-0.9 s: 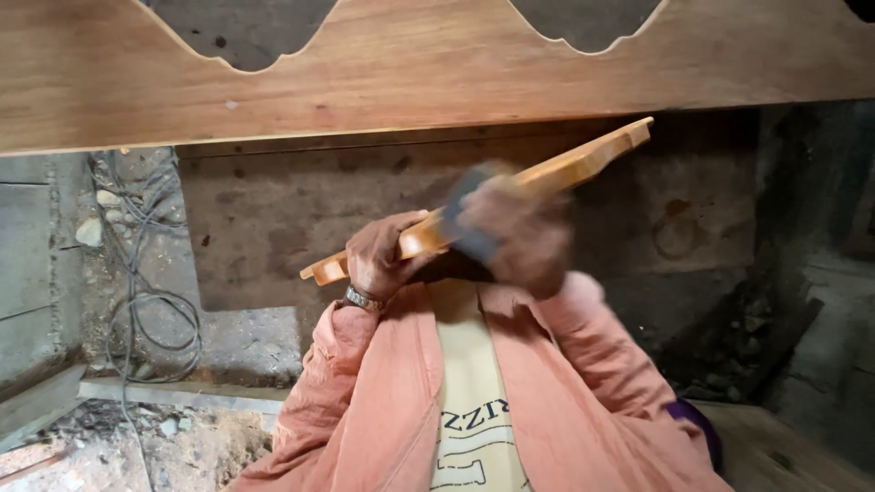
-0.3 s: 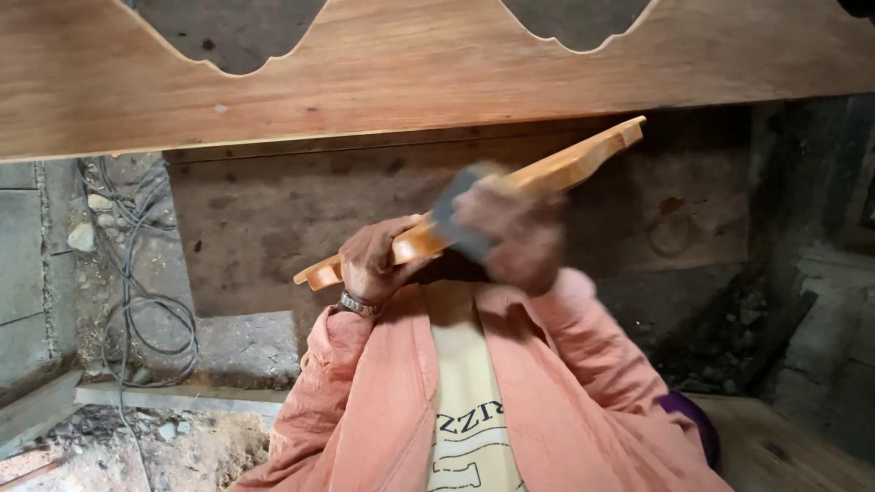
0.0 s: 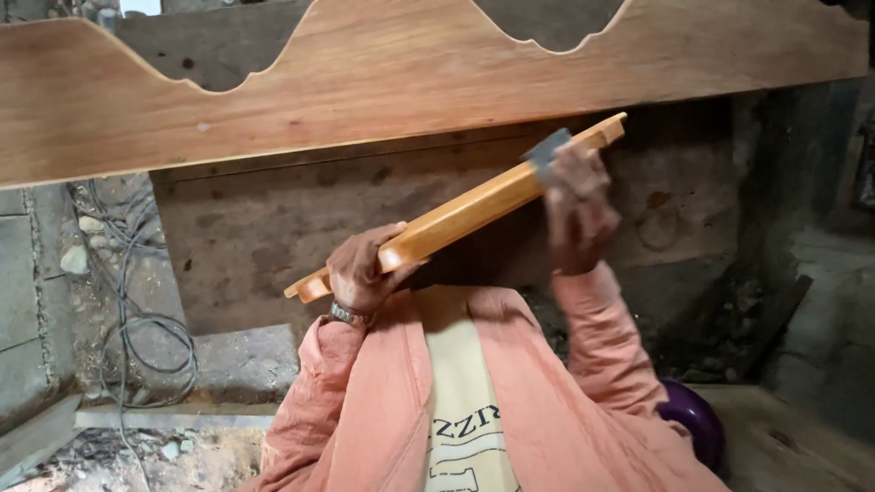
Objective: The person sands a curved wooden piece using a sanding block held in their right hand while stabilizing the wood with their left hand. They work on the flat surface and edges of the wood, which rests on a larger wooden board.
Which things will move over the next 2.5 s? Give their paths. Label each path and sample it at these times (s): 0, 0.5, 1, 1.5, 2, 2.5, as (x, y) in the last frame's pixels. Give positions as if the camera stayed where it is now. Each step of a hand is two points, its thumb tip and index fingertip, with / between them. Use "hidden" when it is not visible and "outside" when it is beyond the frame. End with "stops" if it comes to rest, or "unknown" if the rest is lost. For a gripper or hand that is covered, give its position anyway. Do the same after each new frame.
gray sanding block: (550, 154) (570, 143) (575, 155) (561, 157) (538, 164) (549, 158)
right hand: (548, 191)/(546, 168) (575, 168)/(566, 155) (583, 182)/(591, 167) (570, 168)/(571, 167) (552, 180)/(545, 170) (567, 185)/(551, 168)

